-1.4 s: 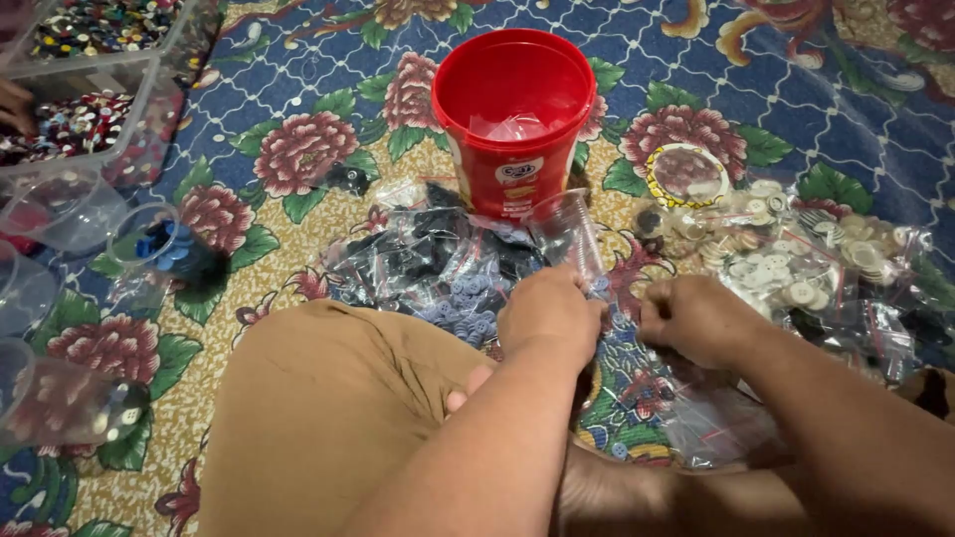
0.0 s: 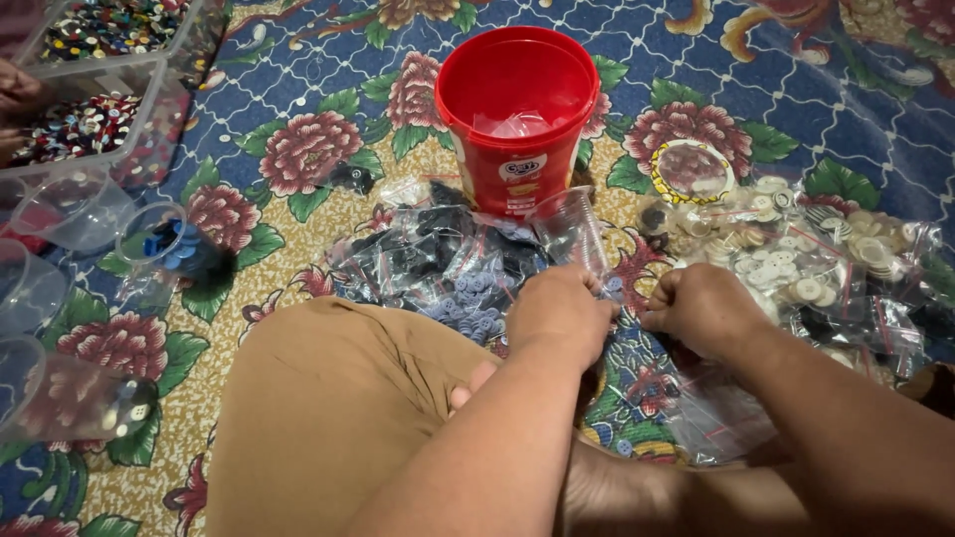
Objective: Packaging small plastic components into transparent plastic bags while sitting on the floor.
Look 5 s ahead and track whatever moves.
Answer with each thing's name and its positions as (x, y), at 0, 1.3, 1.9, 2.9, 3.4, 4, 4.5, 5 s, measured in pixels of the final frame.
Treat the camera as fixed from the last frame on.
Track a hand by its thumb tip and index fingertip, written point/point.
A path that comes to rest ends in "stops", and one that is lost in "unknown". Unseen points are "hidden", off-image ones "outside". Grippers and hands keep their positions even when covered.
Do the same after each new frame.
small zip bag of blue-grey buttons: (609, 292) (628, 293) (646, 295) (649, 289) (646, 296) (647, 298) (544, 272) (456, 249)
left hand: (600, 311)/(598, 307) (631, 310)/(620, 285) (660, 320)/(648, 269) (649, 267)/(638, 269) (632, 275)/(627, 283) (652, 273)/(641, 270) (473, 236)/(423, 213) (590, 331)/(582, 333)
right hand: (645, 330)/(659, 325) (644, 308)/(628, 296) (670, 308)/(670, 308) (666, 277)/(665, 281) (661, 291)/(655, 289) (659, 262)/(652, 268) (641, 429)/(633, 364) (654, 338)/(668, 345)

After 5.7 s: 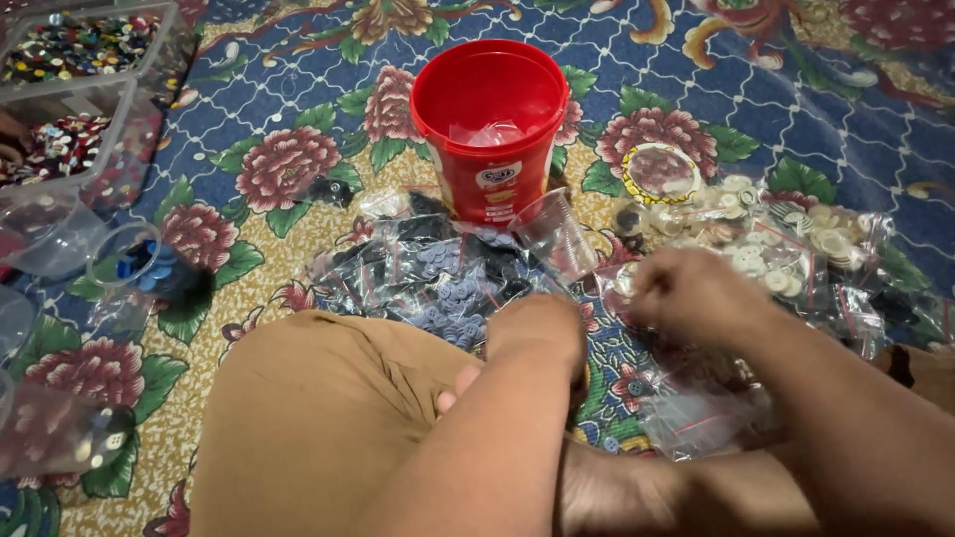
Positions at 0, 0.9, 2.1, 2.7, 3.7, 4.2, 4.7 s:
empty clear plastic cup: (555, 236) (555, 236) (592, 203) (576, 223) (565, 225) stops
heap of bagged black and blue-grey buttons: (424, 276) (424, 276) (424, 276) (424, 276) (395, 275) (399, 271) (402, 271)
left hand: (558, 329)/(557, 334) (540, 325)/(523, 303) (603, 239)/(620, 195) (593, 265)/(615, 202) (517, 263)/(509, 273) (534, 286)/(529, 274) (490, 269)/(501, 269)
right hand: (633, 316)/(638, 294) (570, 341)/(564, 334) (679, 196)/(670, 187) (651, 331)/(656, 314) (565, 341)/(564, 336) (564, 299)/(564, 288) (561, 358)/(547, 337)

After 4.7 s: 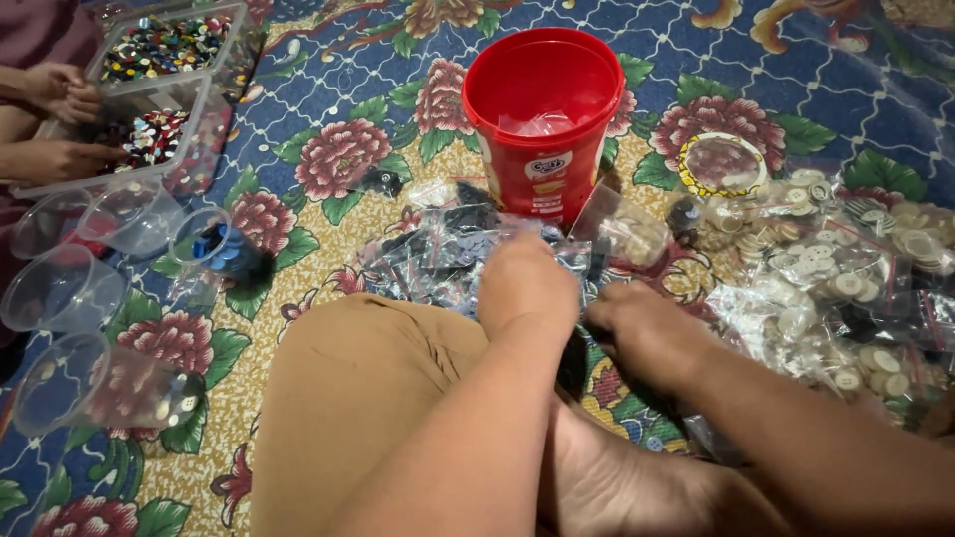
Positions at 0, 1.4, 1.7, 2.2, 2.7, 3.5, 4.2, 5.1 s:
empty clear plastic cup: (619, 228) (619, 228) (619, 228) (619, 228) (619, 228) (627, 195) (657, 293) (682, 278)
left hand: (540, 260)/(550, 261) (566, 327)/(562, 331) (571, 318)/(572, 329) (591, 333)/(587, 345) (604, 335)/(598, 342) (556, 274)/(544, 251) (583, 291)/(559, 259) (620, 303)/(579, 247)
right hand: (608, 353)/(594, 331) (631, 329)/(618, 316) (624, 338)/(624, 335) (698, 264)/(694, 255) (751, 148)/(735, 151) (647, 272)/(623, 225) (754, 340)/(743, 349) (689, 273)/(694, 271)

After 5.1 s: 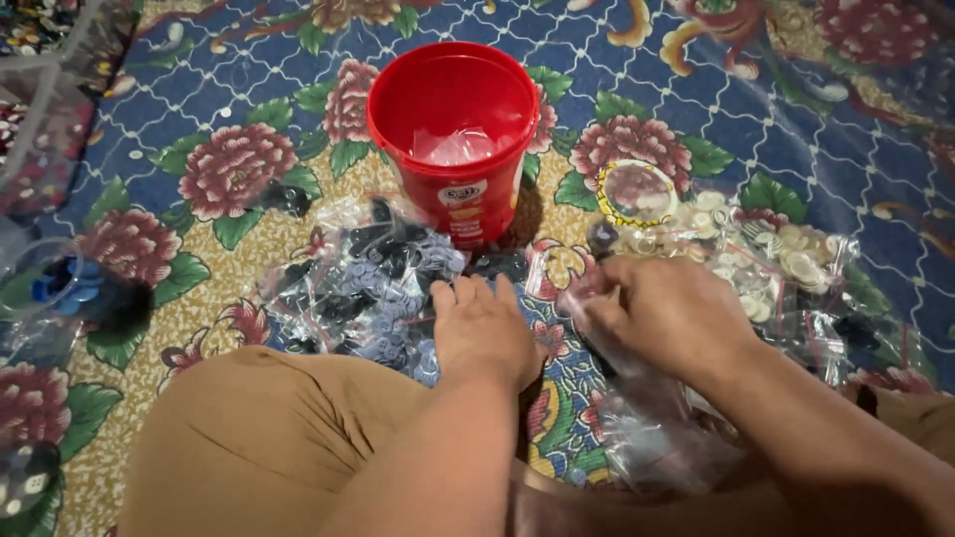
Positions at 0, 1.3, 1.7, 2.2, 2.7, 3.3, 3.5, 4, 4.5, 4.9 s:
empty clear plastic cup: (594, 310) (322, 246) (237, 206) (146, 201) (3, 222) outside outside outside (9, 359) (9, 359)
clear cup of blue and black buttons: (70, 286) (70, 286) (70, 286) (281, 209) (216, 208) (146, 218) (145, 235) (174, 290) (339, 289) (447, 343)
heap of bagged black and blue-grey buttons: (373, 289) (379, 308) stops
left hand: (537, 336)/(496, 277) (348, 290)/(334, 286) (273, 247)/(258, 247) (188, 239)/(175, 239) (15, 261)/(47, 258) outside outside/(7, 324) (87, 268)/(92, 278) (307, 316)/(319, 302) (423, 367)/(437, 333)
right hand: (600, 307)/(605, 303) (375, 313)/(353, 250) (316, 291)/(298, 195) (275, 285)/(260, 200) (202, 290)/(187, 227) (144, 305)/(120, 246) (154, 311)/(134, 265) (179, 320)/(183, 305) (365, 338)/(362, 323) (483, 379)/(475, 375)

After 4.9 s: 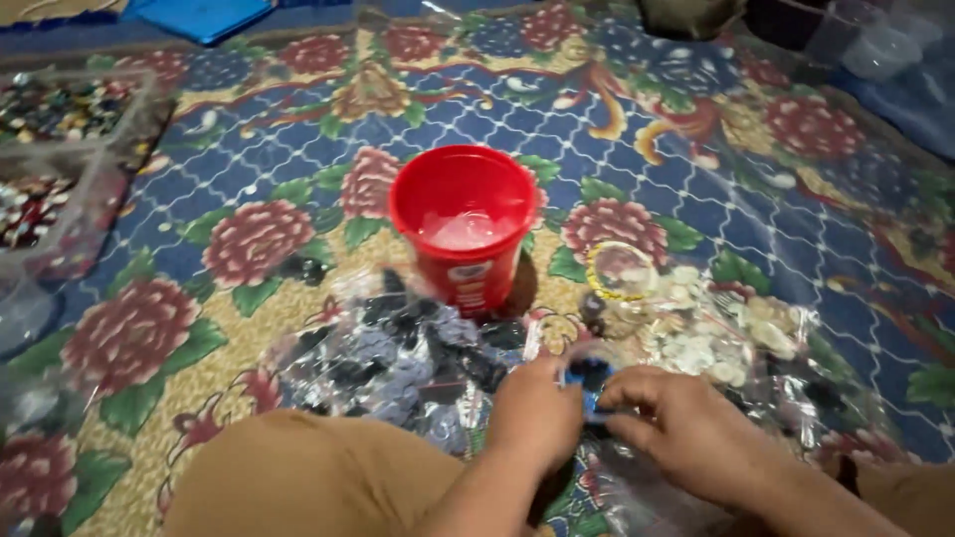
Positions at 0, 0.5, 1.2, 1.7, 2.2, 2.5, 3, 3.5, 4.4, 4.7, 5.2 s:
clear cup of blue and black buttons: (591, 382) (683, 399) (683, 399) (683, 399) (683, 399) (683, 399) (683, 399) (731, 416) (746, 429) stops
empty transparent zip bag: hidden hidden (734, 493) (737, 499) (722, 524) (729, 505) (725, 496) (734, 483) hidden hidden hidden
left hand: (566, 395)/(577, 369) (616, 410)/(605, 420) (739, 505)/(708, 500) (712, 503)/(701, 511) (735, 489)/(713, 514) (727, 501)/(704, 502) (728, 505)/(691, 496) (748, 505)/(738, 409) (727, 484)/(726, 426) (734, 488)/(715, 418) (730, 483)/(715, 420)
right hand: (620, 428)/(609, 421) (723, 494)/(731, 475) (788, 495)/(767, 503) (763, 505)/(749, 490) (739, 514)/(757, 532) (759, 506)/(760, 526) (744, 494)/(755, 521) (746, 465)/(758, 503) (742, 420)/(735, 427) (772, 425)/(755, 439) (764, 426)/(752, 423)

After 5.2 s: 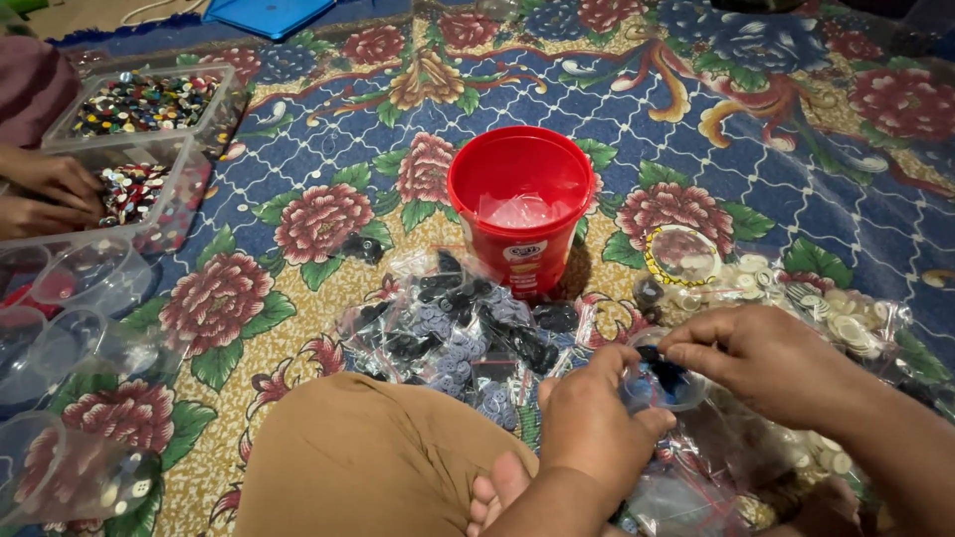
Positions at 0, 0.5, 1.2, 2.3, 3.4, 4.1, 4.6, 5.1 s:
clear cup of blue and black buttons: (661, 373) (640, 373) (656, 374) (663, 373) (672, 374) (653, 377) (663, 378) (654, 373)
left hand: (659, 426)/(634, 368) (647, 420)/(628, 366) (636, 415)/(622, 363) (643, 420)/(627, 362) (644, 417)/(631, 368) (655, 408)/(647, 358) stops
right hand: (678, 360)/(672, 360) (672, 390)/(676, 387) (668, 350)/(661, 360) (681, 374)/(676, 372) (707, 371)/(712, 372) (658, 384)/(666, 384) (686, 390)/(683, 371) (663, 383)/(648, 377)

